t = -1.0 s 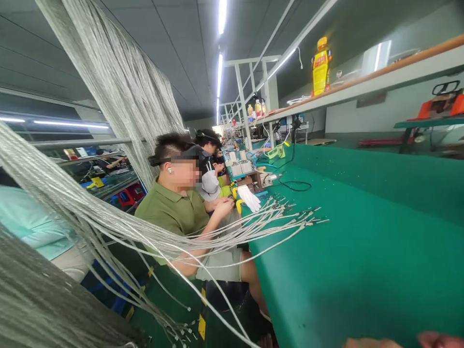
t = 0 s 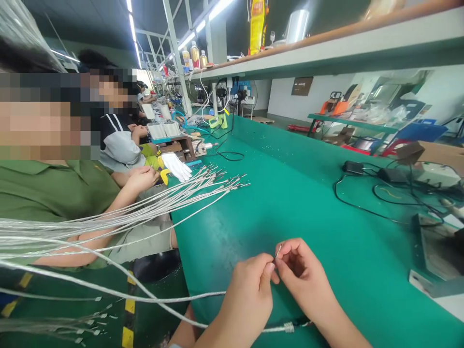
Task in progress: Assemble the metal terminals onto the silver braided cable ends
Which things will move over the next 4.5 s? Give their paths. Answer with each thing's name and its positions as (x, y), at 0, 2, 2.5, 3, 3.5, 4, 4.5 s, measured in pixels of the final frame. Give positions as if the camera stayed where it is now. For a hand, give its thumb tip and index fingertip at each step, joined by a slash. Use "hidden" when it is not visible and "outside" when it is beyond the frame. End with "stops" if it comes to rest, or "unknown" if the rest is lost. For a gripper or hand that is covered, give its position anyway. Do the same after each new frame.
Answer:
left hand: (272, 261)/(276, 280) (278, 262)/(281, 280) (242, 233)/(250, 240) (270, 264)/(274, 280) (270, 263)/(277, 286) (267, 262)/(275, 282) (266, 263)/(274, 280)

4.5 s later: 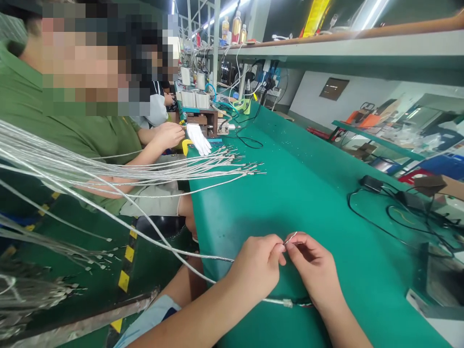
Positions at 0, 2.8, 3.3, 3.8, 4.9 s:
silver braided cable with exposed wire ends: (285, 243) hidden hidden (297, 250) (293, 247)

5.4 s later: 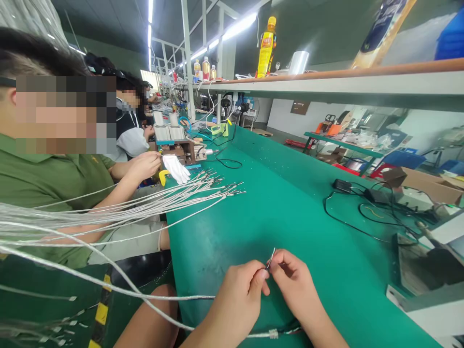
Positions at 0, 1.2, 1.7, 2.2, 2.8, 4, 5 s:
left hand: (265, 270)/(269, 293) (264, 269)/(268, 288) (264, 273)/(269, 290) (263, 270)/(268, 289) (264, 273)/(268, 292) (268, 270)/(269, 287) (268, 274)/(260, 278)
right hand: (270, 262)/(272, 274) (268, 267)/(271, 269) (269, 270)/(273, 274) (269, 263)/(270, 267) (267, 269)/(272, 274) (274, 260)/(275, 263) (273, 263)/(273, 271)

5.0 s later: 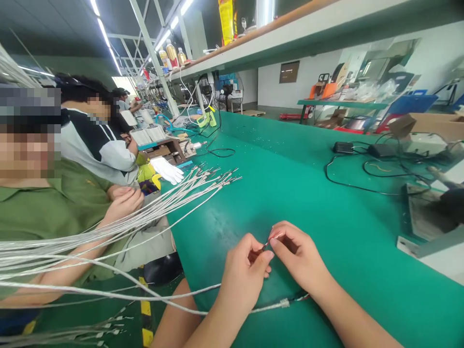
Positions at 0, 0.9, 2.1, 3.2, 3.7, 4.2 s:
silver braided cable with exposed wire ends: (264, 246) (267, 247) (276, 250) (269, 247) stops
left hand: (270, 250)/(263, 255) (274, 251)/(266, 258) (273, 254)/(279, 266) (268, 252)/(267, 256) (267, 248)/(273, 255) (268, 250)/(271, 255)
right hand: (272, 239)/(273, 246) (278, 234)/(281, 237) (284, 233)/(284, 239) (274, 245)/(276, 250) (272, 244)/(277, 249) (272, 241)/(274, 247)

